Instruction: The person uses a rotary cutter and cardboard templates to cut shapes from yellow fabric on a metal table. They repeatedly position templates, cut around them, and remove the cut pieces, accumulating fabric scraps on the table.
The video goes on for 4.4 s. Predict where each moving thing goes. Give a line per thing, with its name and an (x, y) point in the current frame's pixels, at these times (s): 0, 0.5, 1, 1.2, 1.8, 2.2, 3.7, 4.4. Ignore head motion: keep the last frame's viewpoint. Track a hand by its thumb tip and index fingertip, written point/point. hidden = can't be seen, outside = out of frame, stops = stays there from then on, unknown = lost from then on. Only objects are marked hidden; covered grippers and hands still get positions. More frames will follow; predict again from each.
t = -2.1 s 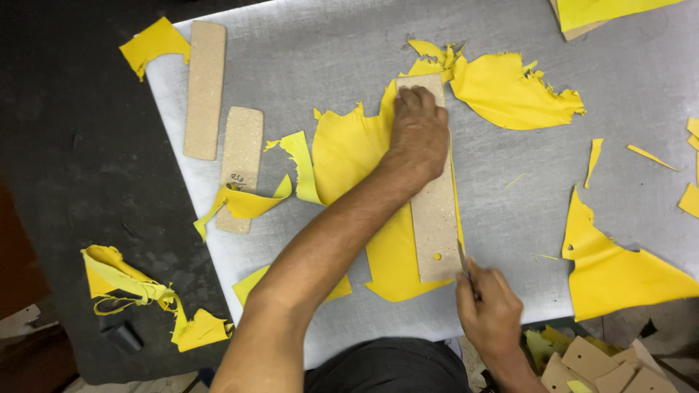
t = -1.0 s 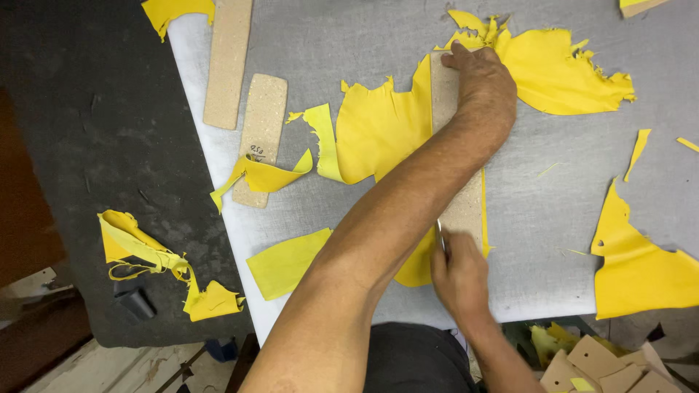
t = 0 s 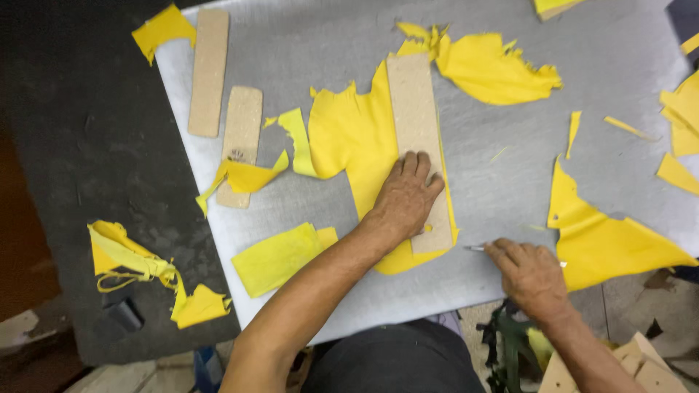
metal cutting knife: (478, 248) (446, 252) (482, 230) (482, 230) hidden hidden (392, 195) (449, 165)
long cardboard template: (419, 147) (397, 163) (487, 33) (483, 1) stops
long yellow fabric strip: hidden hidden (395, 165) (397, 165) (516, 138) (418, 210) (238, 217) (238, 217)
yellow fabric strip with greenish back: (278, 259) (278, 259) (278, 259) (278, 259) (278, 259) (278, 259) (318, 269) (258, 233)
left hand: (420, 212)/(432, 177) (394, 125)/(390, 63) (367, 38)/(364, 39) (378, 85)/(353, 71) (516, 147)/(504, 128) (367, 294)/(364, 278) (288, 292)/(295, 277) (192, 282)/(188, 276)
right hand: (508, 263)/(489, 244) (455, 257)/(452, 242) (487, 222)/(488, 219) (488, 220)/(488, 217) (530, 148)/(548, 121) (477, 137)/(481, 129) (383, 211)/(381, 203) (434, 173)/(439, 167)

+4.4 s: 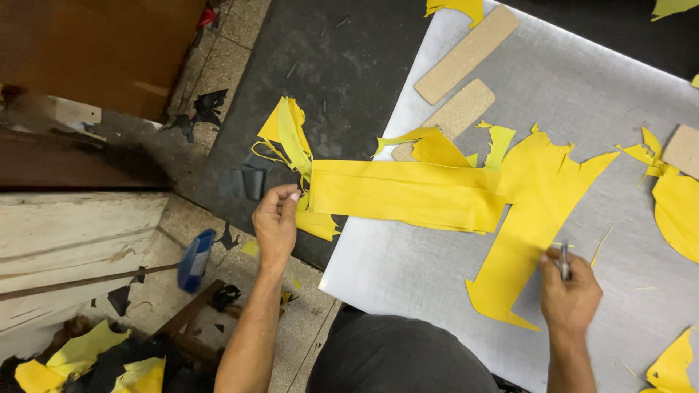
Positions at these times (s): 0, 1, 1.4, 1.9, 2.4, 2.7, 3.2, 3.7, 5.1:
metal cutting knife: (565, 261) outside outside outside (670, 382) outside outside outside (660, 382)
large notched yellow fabric piece: (675, 368) (675, 368) outside outside (647, 306) (648, 320) (649, 376) outside (640, 326)
left hand: (296, 195)/(296, 187) (512, 324)/(515, 311) (622, 389)/(609, 373) (618, 277)/(610, 254) (539, 246)/(519, 222) (520, 258)/(504, 257) (552, 310)/(553, 287) (444, 383)/(432, 361) (545, 308)/(549, 258)
right hand: (546, 258)/(552, 256) outside outside outside (649, 378)/(664, 388) outside outside outside (648, 377)/(654, 384)

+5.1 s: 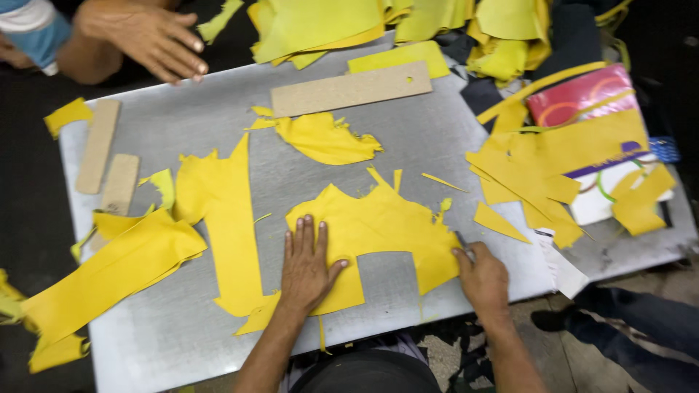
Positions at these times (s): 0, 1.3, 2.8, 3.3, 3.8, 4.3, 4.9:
metal cutting knife: (466, 248) (493, 250) hidden hidden (434, 320) (416, 324) (399, 315)
small cardboard template with writing: (118, 188) (118, 188) (118, 188) (146, 182) (93, 118) (134, 162) (316, 275)
curled yellow scrap with thin tail: (111, 224) (111, 224) (111, 224) (111, 224) (136, 150) (89, 147) (89, 147)
left hand: (347, 261)/(320, 223) (292, 276)/(280, 251) (196, 262)/(188, 252) (151, 193)/(142, 184) (102, 133)/(101, 134) (132, 168)/(123, 163) (315, 262)/(304, 245)
right hand: (455, 251)/(468, 252) (487, 257)/(490, 259) unknown

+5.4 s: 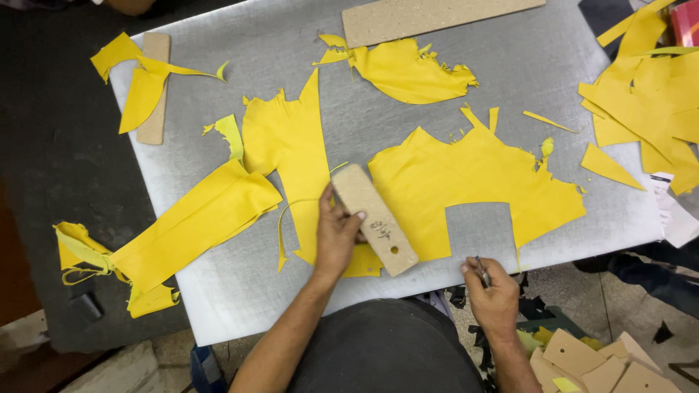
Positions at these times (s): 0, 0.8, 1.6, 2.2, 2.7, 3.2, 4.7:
metal cutting knife: (483, 273) (468, 287) (464, 274) outside (506, 29) hidden (427, 260)
small cardboard template with writing: (375, 219) (398, 283) (378, 267) (289, 283) (306, 271) stops
wide cardboard template: hidden hidden hidden hidden outside outside (401, 206)
yellow-green fabric rectangle: outside outside outside outside (460, 7) (473, 13) (473, 13)
left hand: (362, 213)/(338, 185) (347, 296)/(347, 288) (328, 288)/(332, 288) (278, 312)/(263, 311) (311, 306)/(275, 305) (339, 308)/(323, 299) (390, 235)/(387, 198)
right hand: (463, 266)/(467, 258) (450, 286)/(448, 285) (449, 271)/(450, 255) outside (508, 36)/(506, 22) (497, 11)/outside (428, 258)/(423, 242)

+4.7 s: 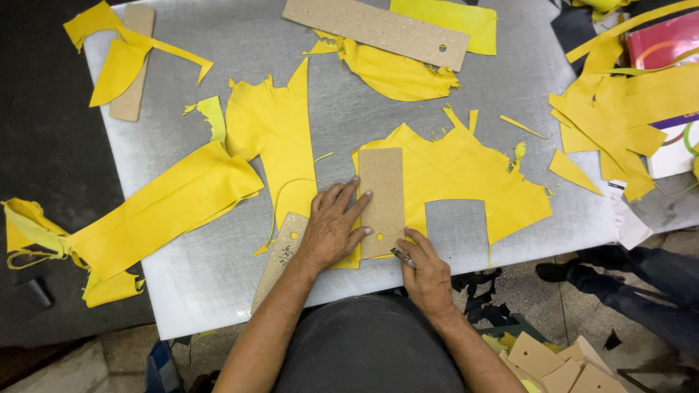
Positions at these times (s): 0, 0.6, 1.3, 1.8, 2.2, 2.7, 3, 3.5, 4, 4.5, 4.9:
metal cutting knife: (404, 258) (447, 217) (472, 211) (509, 212) (536, 200) (501, 185) (450, 157) (422, 150) (462, 166) (499, 186) (498, 239)
wide cardboard template: (381, 203) (416, 174) (432, 177) (443, 177) (439, 177) (436, 188) (436, 188) (440, 188) (430, 191) (431, 184) (436, 187)
left hand: (369, 231)/(368, 194) (432, 201)/(410, 183) (436, 214)/(427, 177) (250, 184)/(247, 169) (447, 224)/(443, 181) (457, 235)/(454, 189) (460, 236)/(457, 192) (461, 239)/(456, 198) (454, 235)/(453, 191) (461, 217)/(481, 177) (459, 206)/(480, 181)
right hand: (405, 256)/(401, 240) (449, 224)/(450, 201) (475, 212)/(472, 195) (496, 213)/(501, 189) (524, 207)/(536, 192) (509, 198)/(510, 180) (465, 168)/(454, 155) (441, 163)/(429, 145) (485, 190)/(472, 165) (495, 197)/(498, 181) (495, 242)/(502, 227)

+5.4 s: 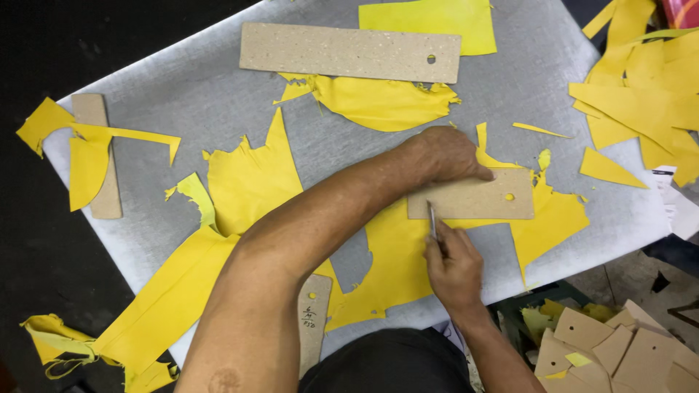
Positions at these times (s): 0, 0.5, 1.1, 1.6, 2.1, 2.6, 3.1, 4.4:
metal cutting knife: (434, 222) (418, 233) (423, 214) (524, 218) (492, 137) (431, 88) (524, 129) (513, 258)
wide cardboard template: (470, 194) (477, 197) (461, 192) (448, 181) (332, 145) (332, 160) (346, 152) (483, 186)
yellow-green fabric rectangle: (431, 22) (431, 22) (431, 22) (431, 22) (431, 22) (410, 42) (493, 147) hidden
yellow fabric rectangle: hidden hidden hidden hidden (452, 167) (486, 148) (469, 132) hidden
left hand: (475, 185)/(474, 175) (492, 184)/(467, 170) (445, 180)/(477, 174) (421, 200)/(458, 165) (366, 174)/(321, 146) (409, 135)/(372, 69) (449, 167)/(433, 153) (469, 213)/(456, 207)
right hand: (429, 236)/(433, 217) (416, 239)/(419, 226) (436, 235)/(419, 213) (543, 234)/(534, 216) (504, 144)/(508, 136) (453, 86)/(442, 70) (519, 141)/(532, 123) (496, 255)/(500, 230)

